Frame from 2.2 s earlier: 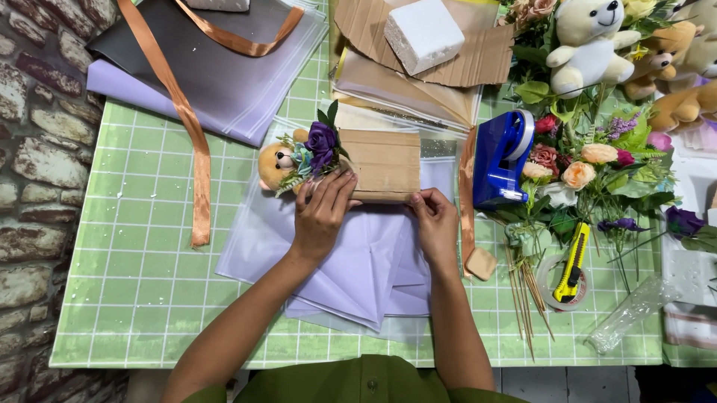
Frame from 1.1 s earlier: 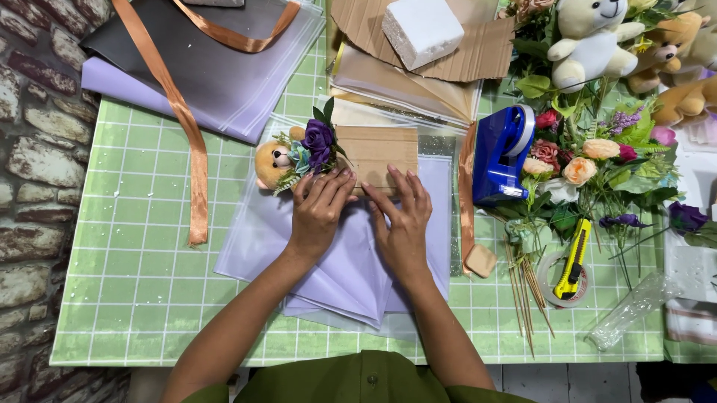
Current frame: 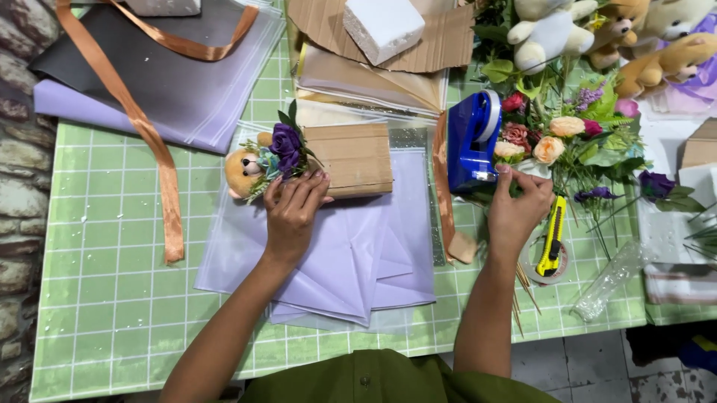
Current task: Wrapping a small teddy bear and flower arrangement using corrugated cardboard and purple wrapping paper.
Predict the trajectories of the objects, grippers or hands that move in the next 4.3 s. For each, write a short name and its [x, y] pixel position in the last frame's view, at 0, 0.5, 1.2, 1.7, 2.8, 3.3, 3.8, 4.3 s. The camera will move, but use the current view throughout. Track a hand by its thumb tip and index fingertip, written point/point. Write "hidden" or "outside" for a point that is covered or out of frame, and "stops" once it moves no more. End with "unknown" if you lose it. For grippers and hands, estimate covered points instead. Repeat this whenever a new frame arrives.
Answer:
left hand: [332, 197]/[326, 180] [331, 197]/[325, 180] [330, 197]/[325, 181] [329, 198]/[325, 181] [324, 196]/[316, 175] [317, 195]/[324, 185] stops
right hand: [503, 168]/[503, 169] [485, 161]/[487, 167] [495, 186]/[500, 190] [490, 196]/[488, 202] [333, 199]/[376, 151] [330, 198]/[377, 146] [327, 199]/[362, 144] [322, 200]/[354, 146]

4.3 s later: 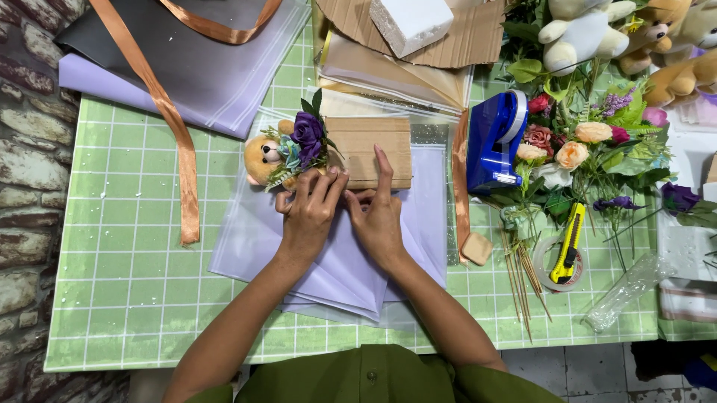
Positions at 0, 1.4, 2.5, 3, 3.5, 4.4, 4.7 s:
teddy bear and flower arrangement in cardboard wrap: [336, 152] [335, 153] [331, 163] [367, 208] [361, 209] [328, 183] [318, 171]
folded purple wrapping sheet with translucent edges: [320, 240] [320, 240] [320, 240] [320, 240] [320, 240] [320, 240] [313, 197]
left hand: [332, 186]/[346, 176] [350, 200]/[345, 182] [339, 207]/[314, 174] [344, 235]/[345, 196] [327, 187]/[336, 173] [326, 197]/[293, 161] [309, 195]/[277, 153]
right hand: [343, 191]/[380, 138] [408, 176]/[417, 161] [403, 200]/[389, 192] [392, 212]/[406, 178] [394, 205]/[394, 176] [379, 202]/[374, 183] [395, 194]/[385, 180]

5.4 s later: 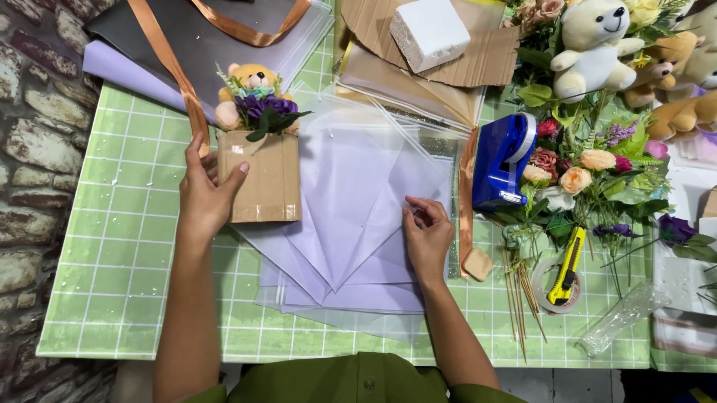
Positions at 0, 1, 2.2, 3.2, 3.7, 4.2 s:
teddy bear and flower arrangement in cardboard wrap: [259, 151] [227, 138] [161, 153] stops
folded purple wrapping sheet with translucent edges: [342, 196] [352, 195] [339, 203] [348, 217] [345, 224] [343, 227]
left hand: [248, 167]/[199, 136] [271, 193]/[200, 131] [382, 245]/[357, 197] [381, 250]/[387, 207] [323, 184]/[304, 150] [347, 211]/[334, 176]
right hand: [404, 212]/[408, 198] [411, 214]/[399, 200] [401, 232]/[388, 224] [387, 223]/[393, 191] [355, 228]/[375, 191] [360, 224]/[378, 190]

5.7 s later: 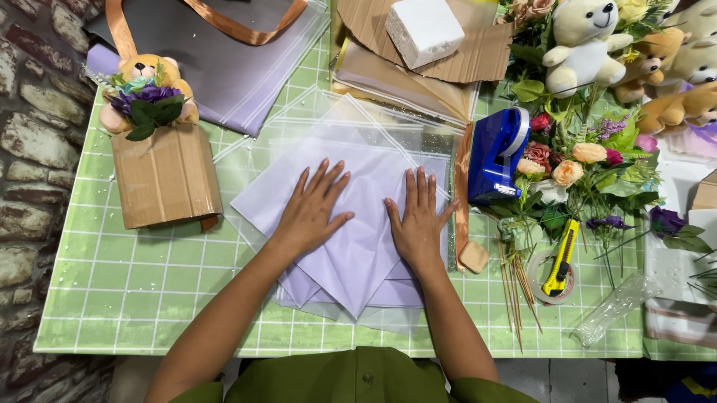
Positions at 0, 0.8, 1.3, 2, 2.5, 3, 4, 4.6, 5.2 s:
folded purple wrapping sheet with translucent edges: [350, 210] [351, 211] [348, 213] [346, 213] [343, 214] [339, 215] [346, 213] [348, 204] [346, 190]
left hand: [355, 213]/[350, 176] [362, 225]/[352, 188] [361, 221]/[359, 180] [349, 224]/[370, 216] [331, 203]/[330, 179] [287, 168]/[258, 155] [343, 241]/[336, 179] [358, 265]/[350, 187] [352, 256]/[348, 185]
right hand: [385, 198]/[409, 173] [325, 151]/[310, 137] [375, 166]/[377, 138] [431, 192]/[444, 168] [376, 244]/[375, 200] [365, 243]/[376, 193] [362, 248]/[373, 193] [364, 237]/[370, 193] [351, 259]/[359, 203]

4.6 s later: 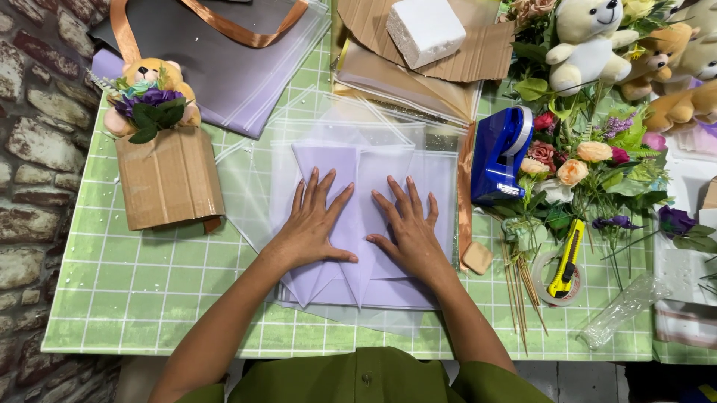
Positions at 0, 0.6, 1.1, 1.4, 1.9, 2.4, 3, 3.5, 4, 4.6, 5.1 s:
left hand: [360, 265]/[352, 187] [355, 257]/[350, 185] [347, 255]/[352, 192] [347, 260]/[356, 198] [352, 253]/[338, 181] [365, 259]/[363, 187] [365, 258]/[362, 193] [362, 257]/[371, 205] stops
right hand: [366, 237]/[372, 193] [353, 259]/[362, 203] [363, 245]/[369, 199] [365, 250]/[371, 209] [358, 255]/[366, 198] [356, 256]/[363, 201] [370, 241]/[374, 190] [511, 179]/[511, 177] [511, 194]/[505, 194] [512, 206]/[509, 207] [414, 194]/[410, 193]

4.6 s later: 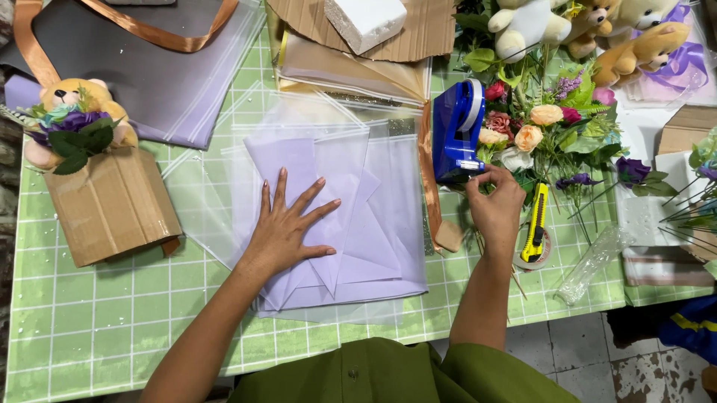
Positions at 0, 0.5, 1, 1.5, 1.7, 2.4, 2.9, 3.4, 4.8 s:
right hand: [476, 182]/[474, 184] [377, 185]/[372, 185] [325, 155]/[317, 105] [323, 117]/[322, 87] [316, 135]/[312, 106] [310, 144]/[306, 108] [309, 148]/[306, 105] [308, 148]/[322, 106] [335, 224]/[331, 204]

